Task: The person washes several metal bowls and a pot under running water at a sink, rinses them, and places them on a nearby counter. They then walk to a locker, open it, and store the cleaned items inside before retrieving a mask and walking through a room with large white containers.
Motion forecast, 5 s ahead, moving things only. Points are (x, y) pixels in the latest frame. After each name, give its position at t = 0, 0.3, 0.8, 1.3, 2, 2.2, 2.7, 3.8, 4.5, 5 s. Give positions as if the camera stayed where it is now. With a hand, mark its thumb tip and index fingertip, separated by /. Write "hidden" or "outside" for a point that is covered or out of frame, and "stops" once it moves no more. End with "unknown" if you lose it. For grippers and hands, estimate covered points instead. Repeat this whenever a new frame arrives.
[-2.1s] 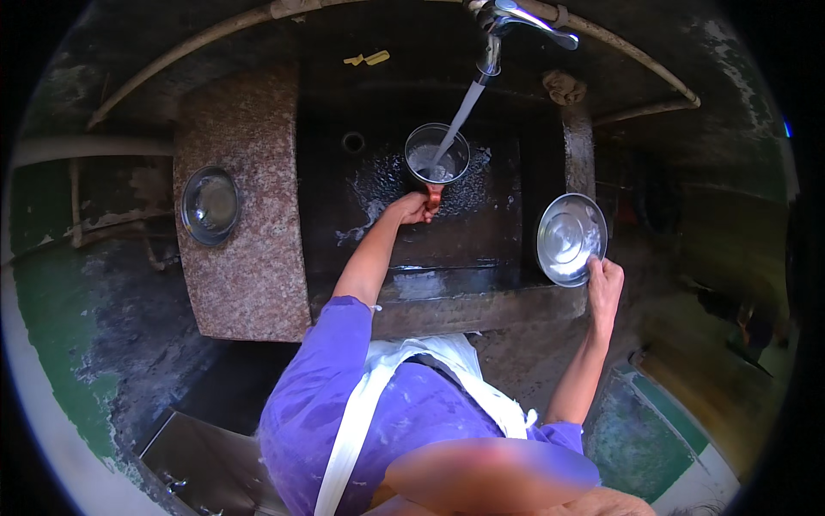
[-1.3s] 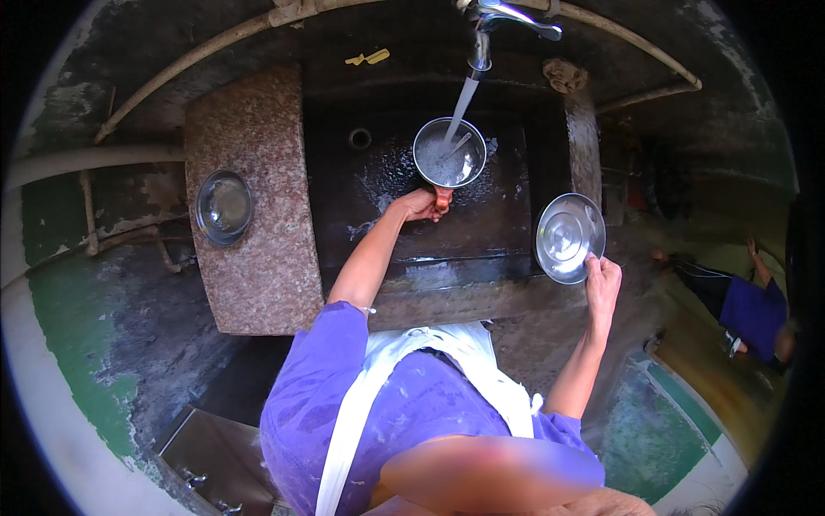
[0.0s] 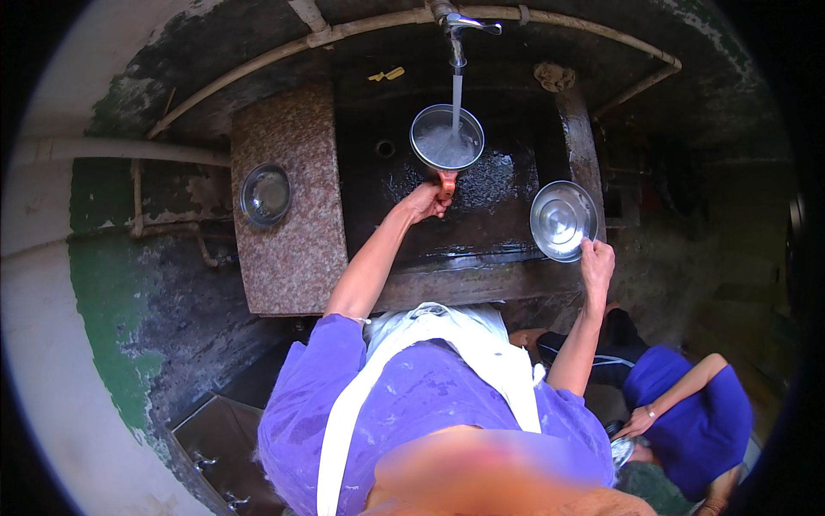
steel pot with orange handle: (447, 138) (446, 129) (465, 113) (394, 162) (283, 262) stops
shallow steel dish: (563, 221) (567, 224) (565, 221) (554, 200) (466, 134) (467, 134) (464, 138) (438, 154) (449, 134) (458, 155)
metal spoon: (465, 125) (468, 120) (474, 110) (407, 147) (290, 247) stops
left hand: (453, 183)/(449, 193) (455, 177)/(453, 184) (472, 163)/(471, 173) (415, 201)/(418, 217) (318, 283)/(328, 282) (317, 309)/(338, 299) (444, 160)/(440, 156) (457, 142)/(441, 125) (430, 141)/(432, 149) (435, 168)/(430, 173)
right hand: (586, 239)/(588, 254) (587, 243)/(589, 255) (586, 239)/(588, 252) (575, 219)/(573, 236) (486, 154)/(483, 168) (482, 156)/(478, 169) (479, 154)/(485, 143) (471, 151)/(462, 145) (459, 133)/(463, 127) (475, 161)/(474, 153)

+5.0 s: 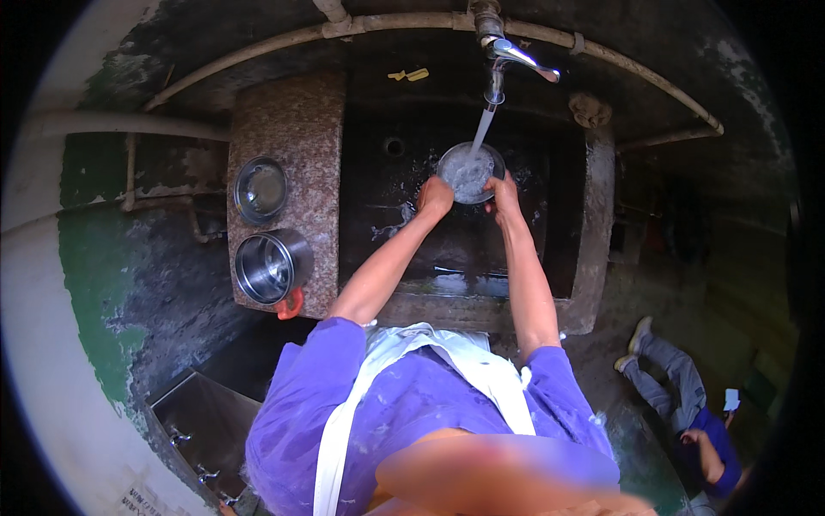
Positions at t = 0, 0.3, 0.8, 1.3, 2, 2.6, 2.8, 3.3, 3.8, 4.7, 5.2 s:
steel pot with orange handle: (272, 266) (272, 266) (272, 266) (276, 260) (282, 272) (272, 277) (272, 277) (272, 277) (272, 277) (272, 277) (296, 253)
shallow steel dish: (470, 172) (468, 166) (403, 139) (271, 149) (302, 132) stops
metal spoon: (280, 254) (280, 254) (280, 254) (280, 254) (282, 271) (300, 244) (414, 180) (471, 161) (475, 151) (310, 143) (310, 143)
left hand: (443, 181)/(438, 183) (430, 184)/(431, 194) (273, 282)/(293, 296) (272, 280)/(255, 275) (268, 292)/(253, 273) (278, 257)/(284, 235) (416, 152)/(427, 160) (478, 134)/(472, 133) (473, 171)/(466, 178) (239, 269)/(232, 263) (333, 218)/(331, 220)
right hand: (487, 184)/(488, 173) (480, 183)/(475, 183) (422, 160)/(421, 147) (290, 161)/(273, 121) (277, 196)/(284, 184) (299, 261)/(318, 265) (405, 202)/(406, 223) (476, 123)/(456, 129) (475, 114)/(470, 127) (345, 280)/(338, 279) (278, 312)/(275, 292)

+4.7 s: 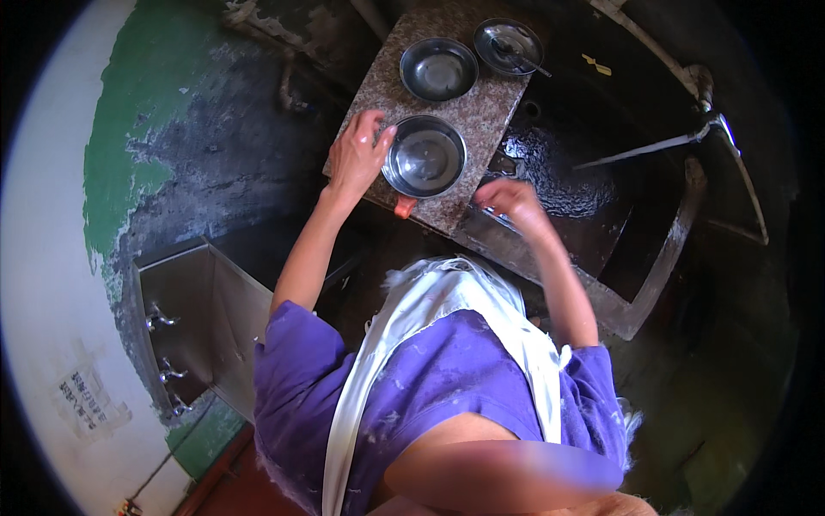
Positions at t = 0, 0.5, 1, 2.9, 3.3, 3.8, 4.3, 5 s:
steel pot with orange handle: (423, 156) (462, 146) (453, 128) (435, 156) (426, 160) stops
left hand: (389, 128)/(380, 119) (528, 134)/(490, 136) (509, 122)/(490, 105) (460, 172)/(452, 160) (403, 177)/(407, 168) (414, 194)/(414, 169) (411, 182)/(409, 175) (408, 178)/(399, 173)
right hand: (492, 197)/(482, 193) (417, 196)/(416, 173) (410, 180)/(416, 164) (472, 188)/(463, 201) (472, 179)/(459, 187) (471, 170)/(459, 177) (471, 172)/(459, 180) (473, 77)/(473, 79)

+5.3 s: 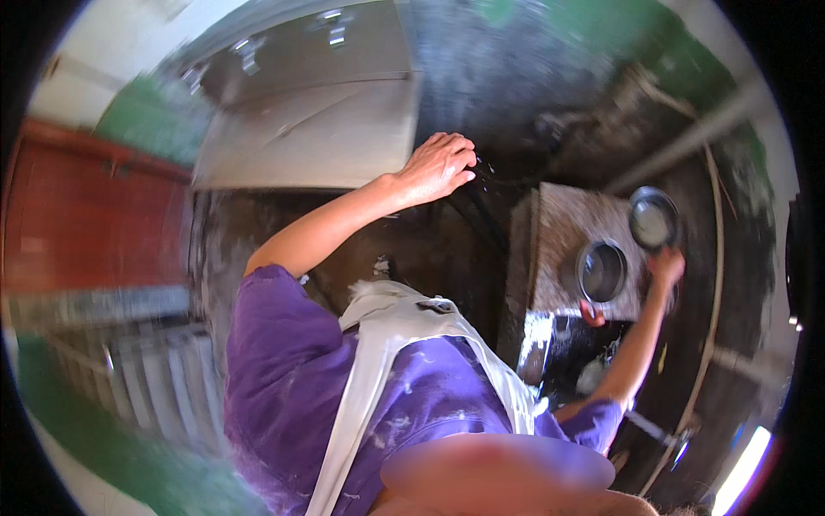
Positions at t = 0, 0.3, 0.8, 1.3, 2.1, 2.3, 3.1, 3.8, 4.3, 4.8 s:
steel bowl: (652, 221) (581, 156) (288, 129) (257, 123) (250, 124) stops
metal tap handle: (192, 77) (192, 77) (193, 79) (201, 72) (211, 76) stops
left hand: (469, 176)/(467, 167) (265, 140)/(262, 145) (190, 84)/(186, 85) (200, 75)/(196, 72) (213, 65)/(209, 68) stops
right hand: (654, 256)/(660, 256) (616, 184)/(610, 185) (320, 129)/(321, 129) (276, 123)/(281, 122) (272, 118)/(280, 117) (271, 122)/(273, 110) (261, 143)/(258, 133) (260, 142)/(257, 132) stops

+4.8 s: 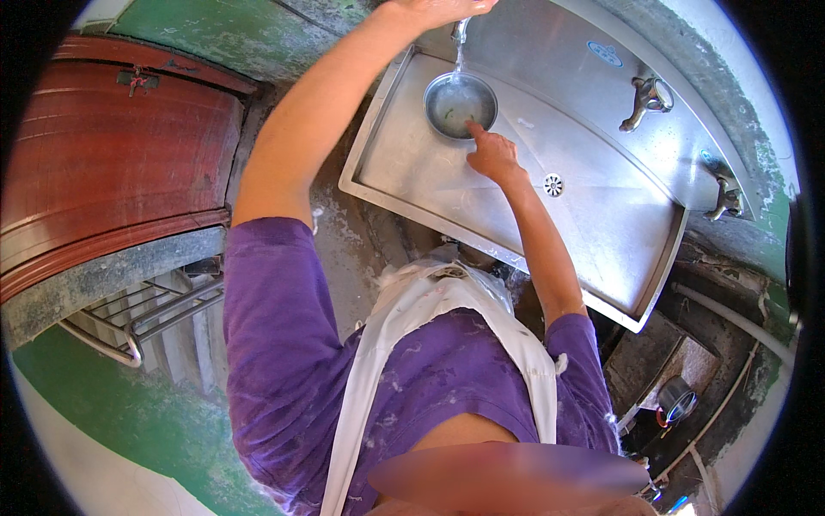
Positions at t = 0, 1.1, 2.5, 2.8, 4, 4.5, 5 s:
steel pot with orange handle: (677, 399) (677, 399) (671, 390) (666, 390) (658, 380) (658, 381) (655, 368)
steel bowl: (460, 106) (589, 257) (674, 420) (689, 394) (700, 409) stops
metal tap handle: (465, 12) outside stops
left hand: outside (532, 208)/(539, 181) (682, 378)/(684, 377) (679, 377)/(680, 374) (687, 365)/(687, 362) (677, 398)/(675, 391) (658, 380)/(659, 377)
right hand: (479, 152)/(476, 126) (580, 282)/(582, 270) (652, 414)/(652, 411) (669, 388)/(668, 385) (665, 406)/(659, 404) (663, 418)/(662, 411) (661, 405)/(661, 400)

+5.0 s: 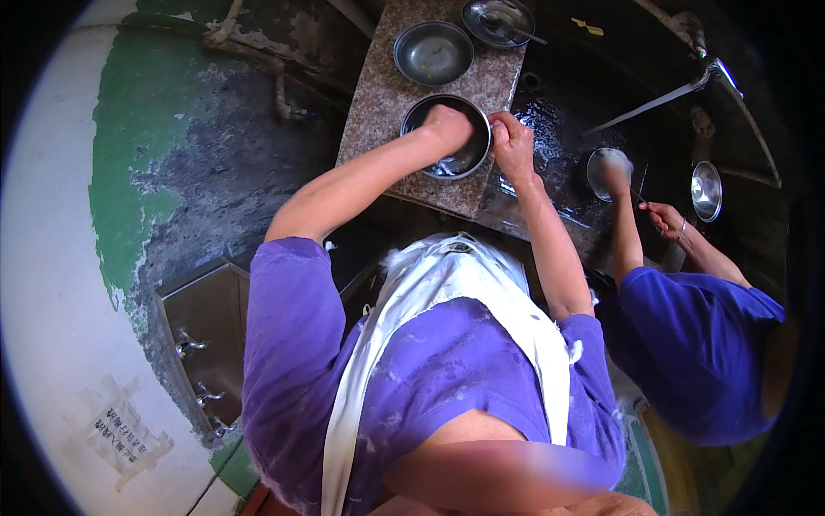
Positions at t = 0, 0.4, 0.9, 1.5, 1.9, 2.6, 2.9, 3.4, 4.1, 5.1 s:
steel pot with orange handle: (446, 137) (442, 122) (448, 116) (443, 123) (441, 133) (429, 132) (430, 135) stops
left hand: (455, 137)/(452, 132) (450, 85)/(462, 84) (518, 109)/(504, 133) (476, 168)/(461, 162) (446, 185)/(426, 174) (472, 174)/(456, 168) (480, 173)/(459, 172) (459, 161)/(453, 171) (445, 177)/(445, 177) (469, 120)/(465, 120)
right hand: (496, 122)/(488, 121) (496, 123)/(491, 121) (502, 110)/(496, 108) (486, 117)/(496, 102) (473, 111)/(476, 98) (467, 114)/(459, 94) (465, 111)/(455, 92) stops

